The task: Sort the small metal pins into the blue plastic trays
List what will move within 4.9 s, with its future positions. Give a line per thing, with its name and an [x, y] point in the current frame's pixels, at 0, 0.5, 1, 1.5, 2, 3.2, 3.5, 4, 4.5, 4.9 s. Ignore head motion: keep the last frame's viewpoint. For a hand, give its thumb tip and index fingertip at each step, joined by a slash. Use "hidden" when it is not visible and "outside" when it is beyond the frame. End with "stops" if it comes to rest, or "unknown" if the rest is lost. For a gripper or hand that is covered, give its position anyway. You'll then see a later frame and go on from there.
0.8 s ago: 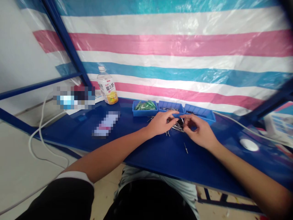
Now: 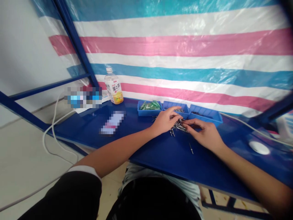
small metal pin: [191, 149] [191, 149] [191, 149] [191, 149] [185, 146] [183, 122] hidden hidden hidden hidden
left hand: [180, 117]/[183, 109] [181, 120]/[187, 111] [179, 122]/[185, 114] [176, 115]/[179, 102] [178, 117]/[181, 105] [182, 123]/[187, 120] [182, 119]/[185, 119] [182, 120]/[185, 111] [182, 119]/[186, 117] [181, 120]/[177, 115]
right hand: [185, 126]/[184, 124] [187, 124]/[184, 118] [184, 124]/[183, 124] [186, 117]/[189, 120] [188, 147]/[191, 148] [185, 123]/[186, 121] [185, 121]/[184, 122] [185, 124]/[185, 116] [184, 122]/[185, 120] [186, 120]/[184, 115]

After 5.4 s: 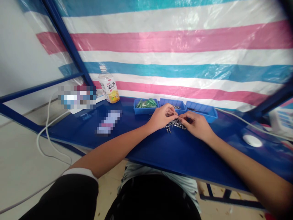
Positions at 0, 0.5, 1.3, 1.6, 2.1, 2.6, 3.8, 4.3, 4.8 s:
left hand: [178, 117]/[174, 113] [175, 115]/[174, 107] [175, 113]/[175, 107] [176, 114]/[177, 112] [177, 116]/[181, 114] [176, 117]/[171, 111] [178, 116]/[181, 115] [179, 117]/[175, 107] [177, 118]/[177, 110]
right hand: [180, 119]/[179, 120] [182, 110]/[185, 115] [177, 122]/[176, 122] [179, 120]/[179, 118] [180, 119]/[180, 118] [181, 118]/[181, 116] [180, 119]/[181, 118] [181, 118]/[178, 113] [180, 120]/[178, 120]

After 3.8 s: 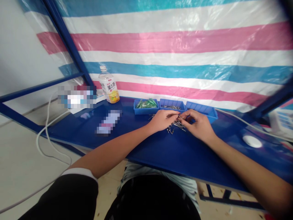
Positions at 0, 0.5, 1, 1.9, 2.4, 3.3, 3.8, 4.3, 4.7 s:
left hand: [178, 117]/[182, 115] [179, 117]/[175, 107] [177, 118]/[177, 110] [180, 115]/[181, 114] [175, 108]/[177, 110] [176, 110]/[178, 114] [177, 111]/[178, 116] [180, 116]/[180, 119] [179, 116]/[181, 114]
right hand: [180, 119]/[181, 118] [182, 118]/[178, 113] [180, 120]/[178, 120] [180, 117]/[181, 118] [188, 114]/[186, 114] [186, 122]/[182, 122] [187, 121]/[183, 120] [181, 118]/[179, 115] [181, 118]/[180, 117]

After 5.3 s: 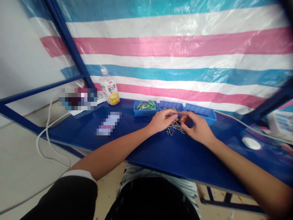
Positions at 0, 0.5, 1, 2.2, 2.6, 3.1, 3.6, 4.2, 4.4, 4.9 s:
blue plastic tray with dark pins: [201, 112] [201, 112] [201, 112] [201, 112] [201, 111] [200, 112] [201, 115] [204, 117] stops
left hand: [177, 116]/[179, 115] [178, 119]/[180, 116] [175, 121]/[174, 117] [173, 116]/[177, 116] [168, 115]/[171, 115] [168, 116]/[172, 111] [162, 114]/[170, 113] [161, 116]/[170, 115] [167, 114]/[173, 115] [173, 116]/[180, 115]
right hand: [182, 122]/[178, 116] [180, 121]/[179, 119] [179, 122]/[178, 118] [189, 117]/[187, 116] [195, 114]/[192, 114] [193, 115]/[189, 113] [193, 117]/[191, 116] [191, 119]/[189, 116] [183, 126]/[177, 119] [173, 131]/[167, 128]

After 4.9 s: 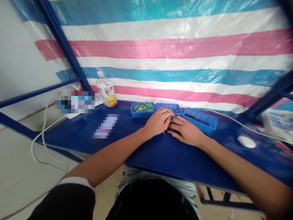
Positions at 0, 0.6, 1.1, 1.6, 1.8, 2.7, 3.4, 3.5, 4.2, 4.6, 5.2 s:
left hand: [169, 117]/[176, 116] [169, 118]/[177, 117] [172, 118]/[176, 115] [174, 120]/[178, 115] [174, 119]/[177, 113] [174, 120]/[179, 117] [175, 121]/[173, 114] [174, 122]/[174, 115] [176, 119]/[173, 105] [170, 112]/[170, 106] [171, 113]/[172, 109]
right hand: [170, 132]/[164, 129] [172, 126]/[171, 127] [177, 121]/[176, 119] [178, 120]/[180, 116] [177, 121]/[178, 118] [176, 122]/[178, 121] [177, 122]/[176, 120] [177, 123]/[176, 123] [176, 121]/[175, 124] [180, 117]/[182, 122] [180, 126]/[178, 125]

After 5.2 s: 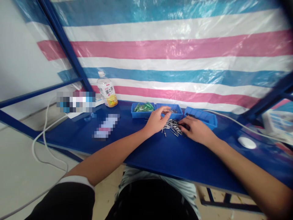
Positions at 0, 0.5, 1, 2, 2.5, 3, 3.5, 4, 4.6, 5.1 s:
left hand: [171, 113]/[172, 109] [172, 115]/[174, 111] [172, 115]/[174, 113] [178, 124]/[182, 119] [173, 120]/[175, 114] [174, 125]/[175, 117] [177, 123]/[176, 111] [176, 123]/[178, 118] [177, 124]/[176, 114] [177, 119]/[176, 112]
right hand: [180, 127]/[178, 125] [181, 125]/[178, 125] [182, 126]/[178, 126] [180, 125]/[177, 121] [179, 125]/[177, 119] [178, 124]/[177, 122] [179, 125]/[178, 119] [178, 125]/[178, 122] [180, 124]/[176, 122] [187, 119]/[185, 119]

